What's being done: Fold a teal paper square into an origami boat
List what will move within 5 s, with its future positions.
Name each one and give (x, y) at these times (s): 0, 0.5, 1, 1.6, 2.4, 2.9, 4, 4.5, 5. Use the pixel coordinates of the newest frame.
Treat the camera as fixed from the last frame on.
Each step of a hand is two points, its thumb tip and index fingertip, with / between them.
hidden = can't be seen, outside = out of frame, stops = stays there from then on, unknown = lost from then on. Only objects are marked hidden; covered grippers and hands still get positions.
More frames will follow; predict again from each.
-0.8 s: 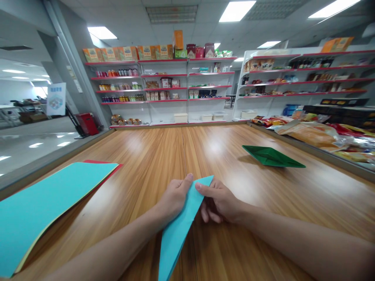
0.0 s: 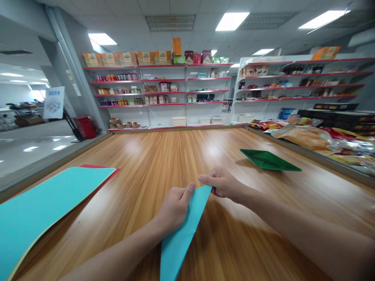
teal origami boat: (186, 223) (183, 226) (184, 226) (190, 218) (194, 203) (190, 198) (194, 193) (194, 198) (193, 199)
right hand: (197, 176)/(214, 191) (204, 176)/(223, 191) (205, 172)/(223, 191) (184, 206)/(203, 234) (191, 193)/(199, 225) (179, 235)/(191, 271) (188, 200)/(196, 216) (190, 193)/(198, 203) (196, 192)/(202, 205)

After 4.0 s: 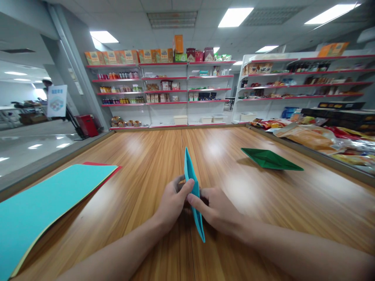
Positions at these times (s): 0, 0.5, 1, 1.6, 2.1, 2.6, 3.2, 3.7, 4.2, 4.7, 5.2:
teal origami boat: (194, 191) (194, 196) (193, 197) (188, 198) (189, 206) (186, 202) (190, 209) (190, 213) (189, 214) (187, 219) (192, 217)
left hand: (194, 179)/(194, 179) (192, 181)/(197, 187) (194, 188)/(195, 194) (193, 182)/(198, 184) (186, 176)/(183, 194) (184, 173)/(179, 194) (194, 176)/(187, 196) (195, 180)/(195, 203) (198, 185)/(197, 202) (205, 206)/(208, 202) (201, 186)/(198, 205)
right hand: (188, 198)/(196, 213) (191, 191)/(198, 200) (197, 190)/(203, 202) (191, 189)/(196, 205) (187, 201)/(200, 224) (183, 220)/(198, 246) (186, 209)/(207, 246) (193, 193)/(207, 222) (199, 183)/(211, 204) (198, 181)/(208, 198) (201, 173)/(210, 194)

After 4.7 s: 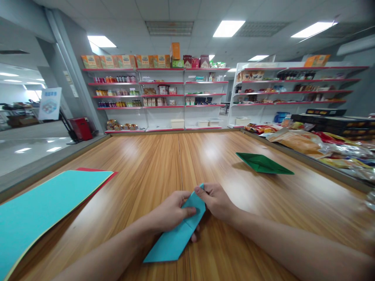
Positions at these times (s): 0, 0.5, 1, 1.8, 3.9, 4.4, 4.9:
teal origami boat: (184, 225) (190, 223) (185, 225) (190, 221) (185, 203) (189, 206) (188, 200)
left hand: (202, 212)/(205, 208) (198, 191)/(195, 210) (190, 184)/(186, 210) (194, 180)/(186, 207) (183, 184)/(181, 207) unknown
right hand: (195, 187)/(205, 203) (198, 178)/(207, 199) (189, 201)/(198, 232) (182, 232)/outside (181, 257)/(192, 269) (188, 265)/(202, 272) (184, 254)/(196, 260)

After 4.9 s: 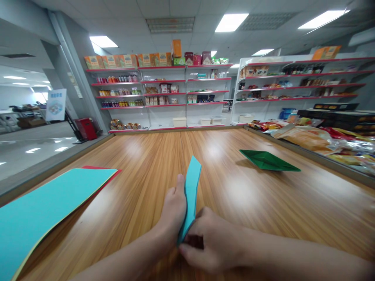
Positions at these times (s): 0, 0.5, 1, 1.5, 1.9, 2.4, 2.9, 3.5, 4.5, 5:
teal origami boat: (191, 197) (190, 197) (192, 190) (193, 193) (190, 194) (186, 186) (188, 185) (188, 188) stops
nested green and teal paper boats: (267, 161) (267, 161) (267, 161) (267, 161) (267, 161) (267, 161) (248, 155) (206, 185) (208, 188) hidden
left hand: (184, 174)/(182, 198) (197, 188)/(193, 196) (207, 196)/(204, 193) (210, 202)/(209, 193) (191, 177)/(195, 189) (179, 173)/(189, 180) (180, 173)/(189, 180) (182, 174)/(189, 177) (184, 176)/(187, 178) (187, 178)/(188, 175)
right hand: (188, 249)/(200, 255) (201, 174)/(203, 189) (196, 182)/(196, 171) (192, 187)/(193, 177) (201, 192)/(200, 190) (227, 159)/(225, 154) (251, 158)/(251, 159) (207, 175)/(206, 183) (208, 176)/(205, 182) unknown

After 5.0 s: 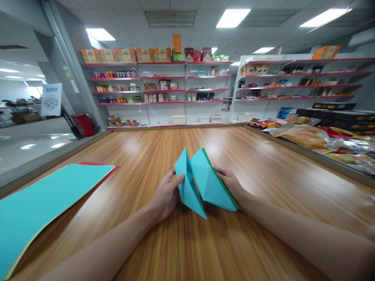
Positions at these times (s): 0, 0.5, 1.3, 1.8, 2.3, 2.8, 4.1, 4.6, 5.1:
teal origami boat: (187, 185) (186, 186) (189, 188) (197, 194) (191, 221) (197, 230) (181, 178) (185, 175) (185, 181)
nested green and teal paper boats: hidden hidden (208, 190) (213, 195) (211, 214) (217, 219) (185, 171) (186, 168) (186, 173)
left hand: (186, 174)/(187, 172) (188, 175)/(186, 170) (190, 178)/(191, 173) (198, 184)/(198, 173) (193, 177)/(196, 170) (203, 184)/(211, 183) (185, 170)/(180, 171) (174, 164)/(174, 162) (168, 162)/(169, 164)

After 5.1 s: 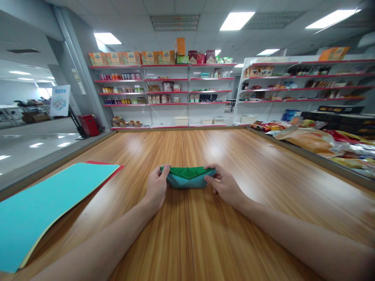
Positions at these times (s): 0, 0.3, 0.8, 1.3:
teal origami boat: (187, 182) (188, 182) (196, 174) (202, 168)
nested green and teal paper boats: (189, 173) (190, 173) (197, 167) (204, 162)
left hand: (171, 163)/(172, 165) (172, 164)/(172, 166) (172, 169)/(168, 168) (199, 210)/(204, 195)
right hand: (206, 176)/(206, 171) (208, 176)/(209, 174) (210, 172)/(212, 171) (216, 166)/(217, 167)

